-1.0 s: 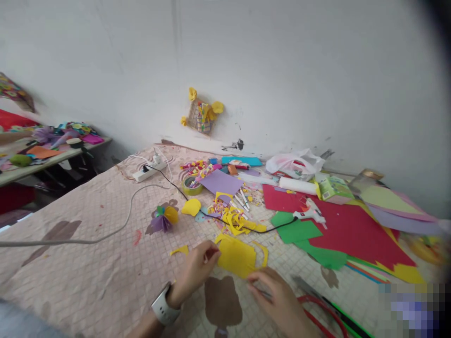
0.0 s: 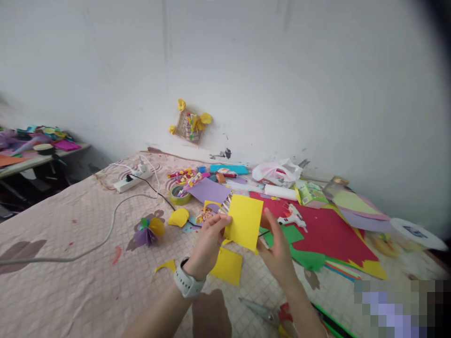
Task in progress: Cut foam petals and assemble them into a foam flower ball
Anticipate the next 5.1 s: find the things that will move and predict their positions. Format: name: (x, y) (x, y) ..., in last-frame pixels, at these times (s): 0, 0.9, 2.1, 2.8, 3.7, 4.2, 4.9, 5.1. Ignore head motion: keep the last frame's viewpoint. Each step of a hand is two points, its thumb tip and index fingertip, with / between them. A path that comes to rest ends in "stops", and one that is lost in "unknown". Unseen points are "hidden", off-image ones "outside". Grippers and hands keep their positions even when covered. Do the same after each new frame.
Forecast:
yellow foam rectangle: (245, 222) (244, 217) (244, 229) (243, 229) (241, 228) (240, 230) (244, 229) (244, 229)
left hand: (232, 218)/(231, 225) (248, 216)/(245, 215) (247, 217)/(244, 227) (246, 215)/(242, 226) (242, 215)/(238, 226) (249, 220)/(240, 226) (247, 218)/(245, 220) (247, 217)/(245, 220)
right hand: (257, 233)/(261, 213) (253, 216)/(254, 225) (252, 222)/(253, 232) (251, 221)/(252, 230) (248, 222)/(253, 233) (246, 227)/(250, 236) (250, 222)/(254, 235) (251, 223)/(254, 235)

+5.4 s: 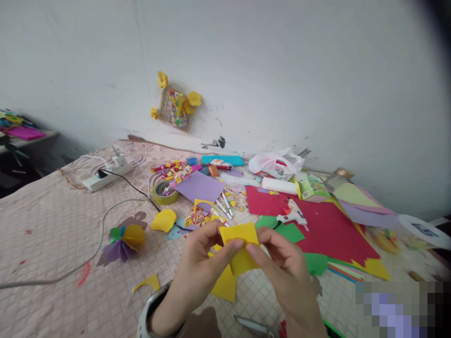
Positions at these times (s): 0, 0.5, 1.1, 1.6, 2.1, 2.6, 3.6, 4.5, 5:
yellow foam rectangle: (241, 246) (247, 238) (246, 239) (241, 240) (237, 247) (265, 253) (271, 262) (133, 199) (197, 210)
left hand: (246, 239)/(240, 242) (246, 240)/(236, 246) (238, 234)/(229, 241) (230, 226)/(224, 233) (231, 224)/(226, 233) (249, 244)/(244, 253) (249, 250)/(248, 253) (115, 202)/(117, 207) (189, 207)/(186, 213)
right hand: (249, 243)/(252, 256) (253, 237)/(254, 247) (252, 238)/(254, 249) (246, 239)/(252, 251) (238, 246)/(242, 242) (268, 227)/(267, 235) (281, 235)/(284, 244) (158, 213)/(161, 205) unknown

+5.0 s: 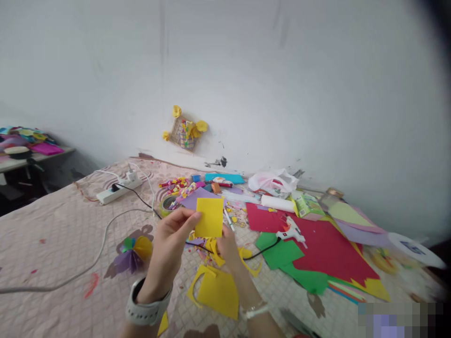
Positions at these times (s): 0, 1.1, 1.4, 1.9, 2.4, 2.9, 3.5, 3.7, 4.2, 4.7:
yellow foam rectangle: (209, 217) (243, 237) (245, 238) (246, 238) (246, 236) (248, 236) (252, 235) (255, 234) (248, 242) (240, 240)
left hand: (204, 214)/(200, 220) (238, 229)/(234, 234) (235, 227)/(236, 233) (237, 230)/(238, 231) (237, 228)/(235, 234) (238, 230)/(237, 234) (241, 234)/(241, 239) (244, 237)/(245, 240) (238, 230)/(235, 235) (232, 225)/(225, 234)

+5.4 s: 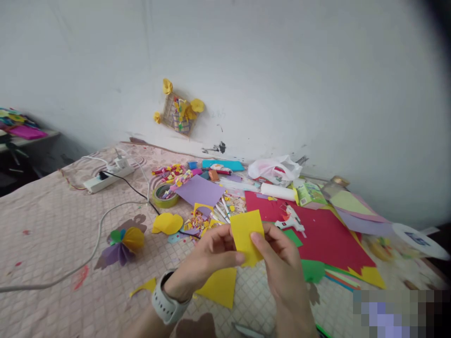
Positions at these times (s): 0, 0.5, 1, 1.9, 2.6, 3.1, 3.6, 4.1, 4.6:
yellow foam rectangle: (248, 236) (238, 232) (250, 267) (227, 242) (229, 248) (228, 237) (226, 232) stops
scissors with red and yellow handles: (254, 332) (254, 332) (254, 332) outside (314, 288) (295, 263) (283, 249) stops
left hand: (248, 258)/(250, 245) (242, 241)/(241, 234) (267, 293)/(263, 286) (248, 252)/(241, 261) (253, 263)/(251, 255) (248, 252)/(246, 248) (243, 242)/(241, 245) (244, 245)/(242, 244) (243, 247)/(238, 252)
right hand: (252, 231)/(249, 239) (244, 242)/(243, 245) (261, 267)/(263, 274) outside (245, 268)/(267, 270) (245, 247)/(257, 256) (243, 240)/(255, 245) (243, 241)/(250, 247) (244, 245)/(251, 252)

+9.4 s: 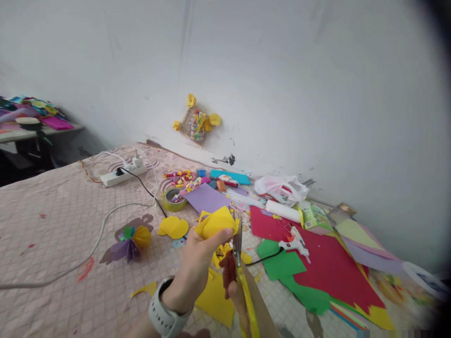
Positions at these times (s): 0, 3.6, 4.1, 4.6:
yellow foam rectangle: (216, 223) (224, 231) stops
scissors with red and yellow handles: (237, 259) (255, 272) stops
single yellow foam petal: (218, 225) (225, 232) stops
left hand: (233, 229)/(228, 235) (240, 238)/(236, 243) stops
right hand: (224, 282)/(219, 269) (250, 281)/(242, 283) (247, 282)/(245, 287) (246, 286)/(244, 286)

